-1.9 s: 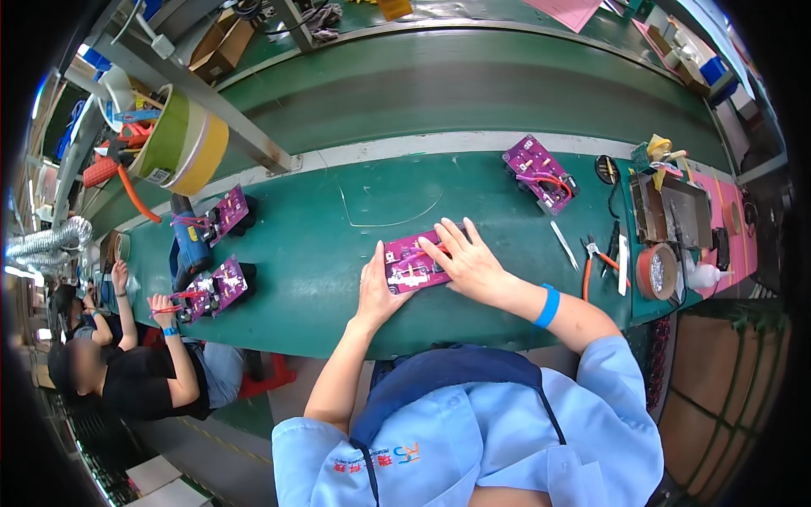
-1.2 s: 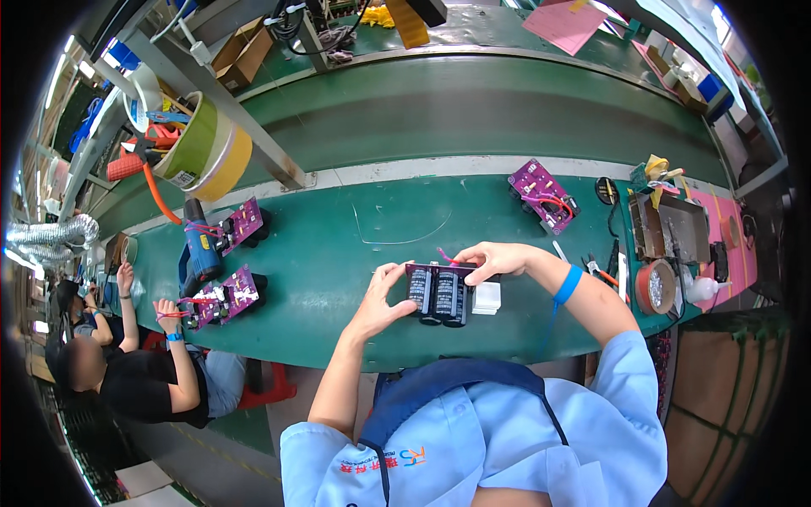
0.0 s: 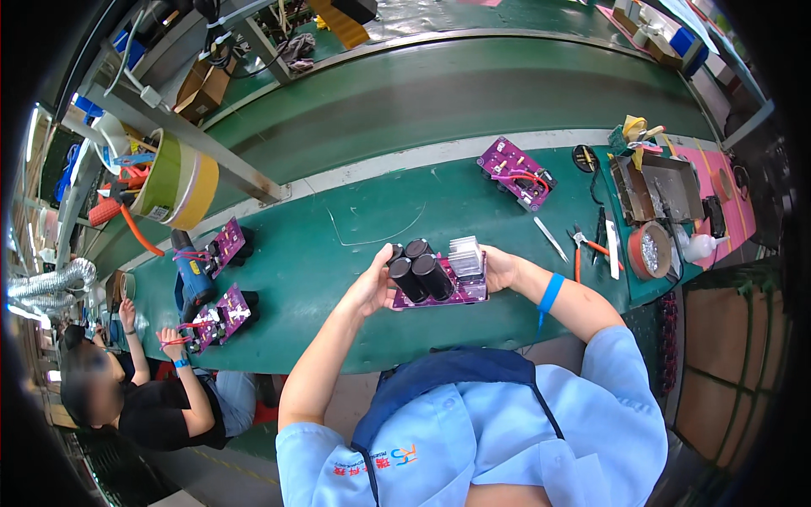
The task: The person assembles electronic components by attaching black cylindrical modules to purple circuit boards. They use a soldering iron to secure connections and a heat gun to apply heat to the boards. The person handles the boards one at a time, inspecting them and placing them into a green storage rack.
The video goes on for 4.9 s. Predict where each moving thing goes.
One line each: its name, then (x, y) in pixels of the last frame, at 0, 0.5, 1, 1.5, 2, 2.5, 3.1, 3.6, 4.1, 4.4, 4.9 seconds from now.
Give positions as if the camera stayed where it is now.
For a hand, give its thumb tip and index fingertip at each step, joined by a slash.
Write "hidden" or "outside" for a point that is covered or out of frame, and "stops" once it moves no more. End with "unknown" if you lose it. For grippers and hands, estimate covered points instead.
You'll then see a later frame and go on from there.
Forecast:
purple circuit board with capacitors: (437, 276) (429, 270) (431, 269) (430, 275) (444, 260) (452, 260) (456, 266) (460, 276) (452, 284) (457, 280) (456, 258)
soldering iron: (669, 222) (669, 222) (669, 222) (669, 222) (669, 222) (669, 222) (669, 222) (669, 222) (677, 217) (684, 224) (597, 298)
left hand: (384, 243)/(417, 268) (385, 237)/(422, 269) (387, 238)/(423, 263) (386, 243)/(422, 273) (422, 261)/(394, 243) (438, 281)/(442, 236) (437, 283)/(451, 240) (430, 293)/(444, 251) (440, 311)/(436, 265) (442, 306)/(452, 260) (441, 279)/(446, 230)
right hand: (462, 241)/(439, 263) (458, 245)/(437, 282) (460, 247)/(439, 283) (481, 234)/(467, 257) (476, 277)/(474, 271) (475, 276)/(474, 271) (477, 288)/(478, 271) (676, 238)/(665, 233) (690, 234)/(682, 227) (695, 241)/(683, 226) (566, 299)/(569, 293)

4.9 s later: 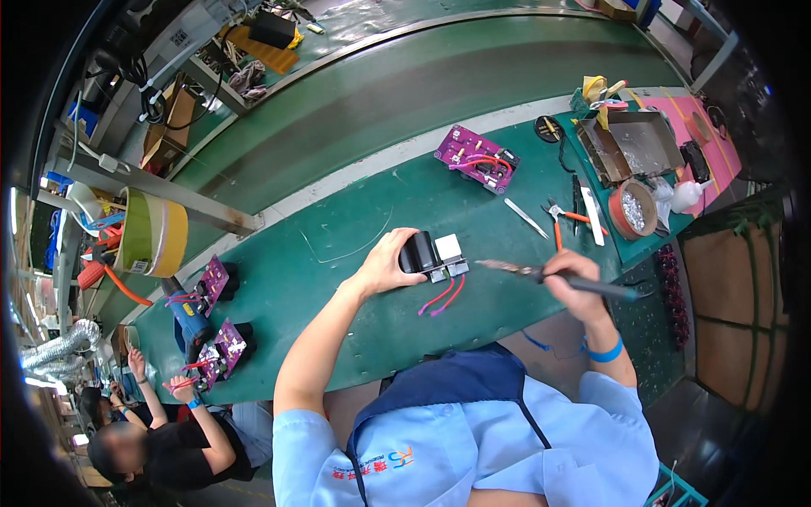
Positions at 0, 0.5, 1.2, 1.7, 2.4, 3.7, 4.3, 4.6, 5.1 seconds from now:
purple circuit board with capacitors: (431, 256) (434, 256) (434, 257) (435, 256) hidden (436, 258) (436, 258) (444, 278) (443, 276)
soldering iron: (564, 278) (484, 313) (479, 316) (482, 319) (468, 324) (470, 332) (473, 338) (555, 299) (654, 269)
right hand: (547, 278)/(549, 271) (476, 307)/(475, 298) (467, 307)/(466, 299) (468, 308)/(467, 300) (462, 311)/(464, 307) (467, 319)/(468, 314) (473, 321)/(476, 316) (566, 277)/(578, 271) (634, 236)/(643, 243)

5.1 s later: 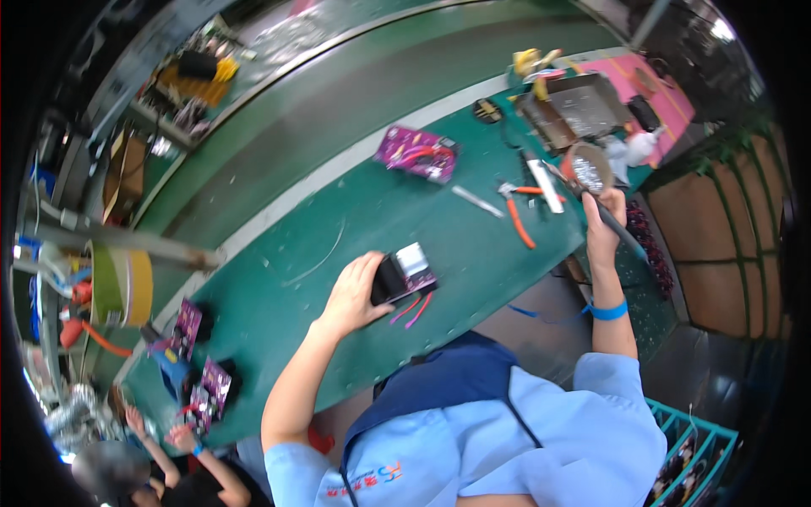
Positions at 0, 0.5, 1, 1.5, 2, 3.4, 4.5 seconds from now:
purple circuit board with capacitors: (403, 275) (402, 277) (391, 280) (387, 268) (392, 290) (371, 187) (392, 189)
soldering iron: (606, 215) (605, 136) (586, 128) stops
purple circuit board with capacitors: (215, 380) (215, 380) (215, 380) (215, 380) (215, 380) (279, 372) (386, 246)
left hand: (388, 310)/(382, 256) (387, 310)/(381, 262) (378, 293)/(365, 250) (363, 260)/(373, 253) (377, 266)/(390, 267) (263, 349)/(271, 353) (388, 276)/(368, 235)
right hand: (588, 194)/(598, 199) (625, 142)/(604, 139) (602, 141)/(589, 140) (530, 164)/(521, 162) (436, 288)/(392, 246) (376, 210)/(374, 209) (420, 217)/(422, 177)

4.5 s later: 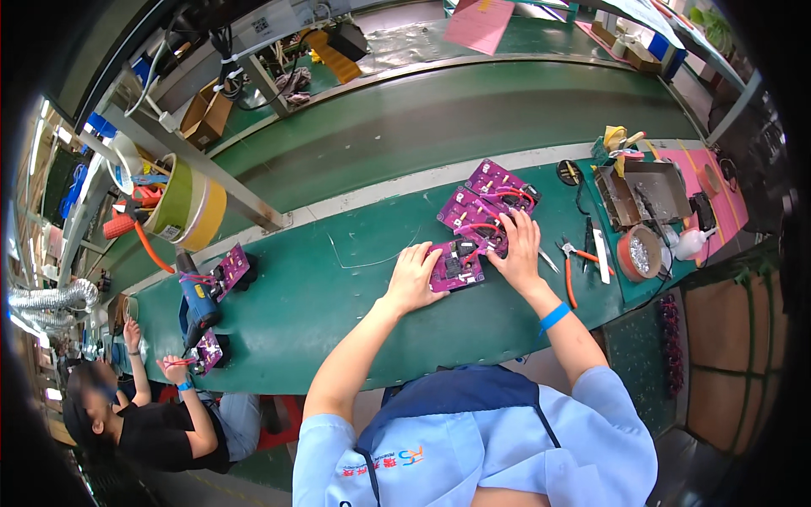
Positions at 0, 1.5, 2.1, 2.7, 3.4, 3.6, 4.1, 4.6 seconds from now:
purple circuit board with capacitors: (452, 265) (442, 263) (445, 264) (450, 262) (446, 279) (448, 276) (435, 273) (443, 298)
left hand: (443, 292)/(439, 250) (429, 299)/(408, 246) (421, 276)/(412, 252) (437, 290)/(429, 245) (435, 308)/(431, 276) (438, 307)/(433, 274) (429, 308)/(412, 253) (416, 295)/(418, 277)
right hand: (489, 250)/(504, 215) (479, 266)/(482, 253) (504, 265)/(500, 259) (479, 271)/(478, 269) (478, 293)/(480, 286) (479, 294)/(481, 286) (441, 305)/(445, 252) (462, 292)/(443, 279)

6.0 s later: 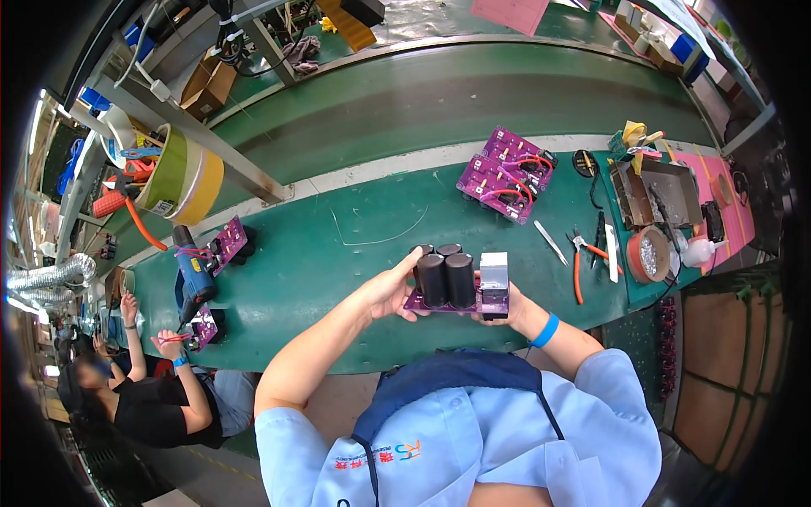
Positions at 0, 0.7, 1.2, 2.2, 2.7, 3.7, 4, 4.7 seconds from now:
purple circuit board with capacitors: (457, 284) (465, 275) (482, 278) (459, 300) (463, 288) (458, 239) (467, 216) (471, 220)
purple circuit board with capacitors: (228, 243) (228, 243) (228, 243) (228, 243) (228, 243) (228, 243) (228, 243) (278, 287)
left hand: (417, 246)/(436, 274) (424, 266)/(437, 278) (430, 270)/(448, 273) (427, 305)/(425, 261) (428, 322)/(430, 269) (342, 298)/(339, 297) (230, 271)/(219, 271) (302, 277)/(304, 276)
right hand: (483, 264)/(459, 280) (482, 268)/(453, 299) (492, 266)/(465, 278) (463, 282)/(450, 285) (481, 280)/(467, 257) (468, 268)/(459, 248) (471, 241)/(464, 223) (428, 302)/(423, 287)

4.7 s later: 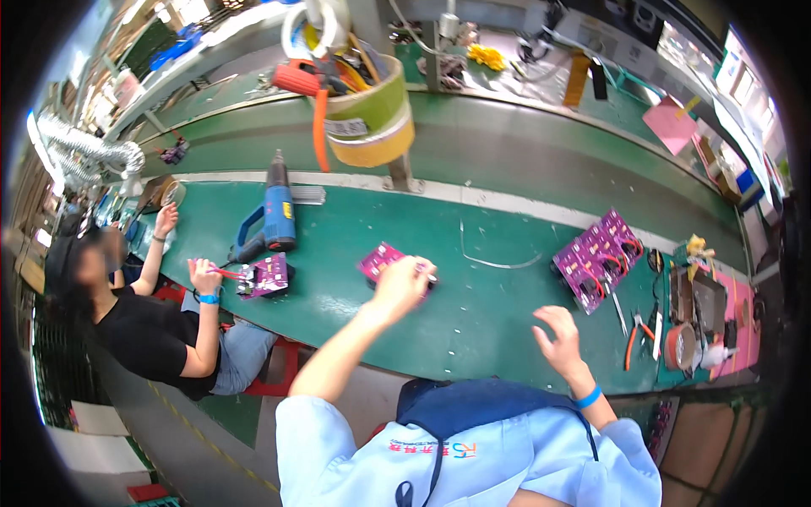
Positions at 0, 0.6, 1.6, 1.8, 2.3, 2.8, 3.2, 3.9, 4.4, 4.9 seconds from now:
purple circuit board with capacitors: (393, 269) (522, 326) (517, 325) (516, 327) (525, 326) (518, 325) (506, 321) stops
left hand: (432, 269)/(428, 269) (503, 357)/(506, 327) (472, 312)/(471, 310) (487, 317)/(480, 306) (511, 347)/(511, 303) (507, 346)/(519, 299) (504, 344)/(504, 296) (492, 344)/(505, 296) (498, 337)/(517, 296) (481, 350)/(490, 295)
right hand: (535, 330)/(539, 315) (552, 327)/(556, 318) (551, 330)/(552, 321) (555, 331)/(558, 321) (555, 334)/(559, 320) (549, 337)/(551, 318) (540, 347)/(547, 318) (533, 335)/(535, 317) (526, 323)/(524, 316) (545, 340)/(558, 302)

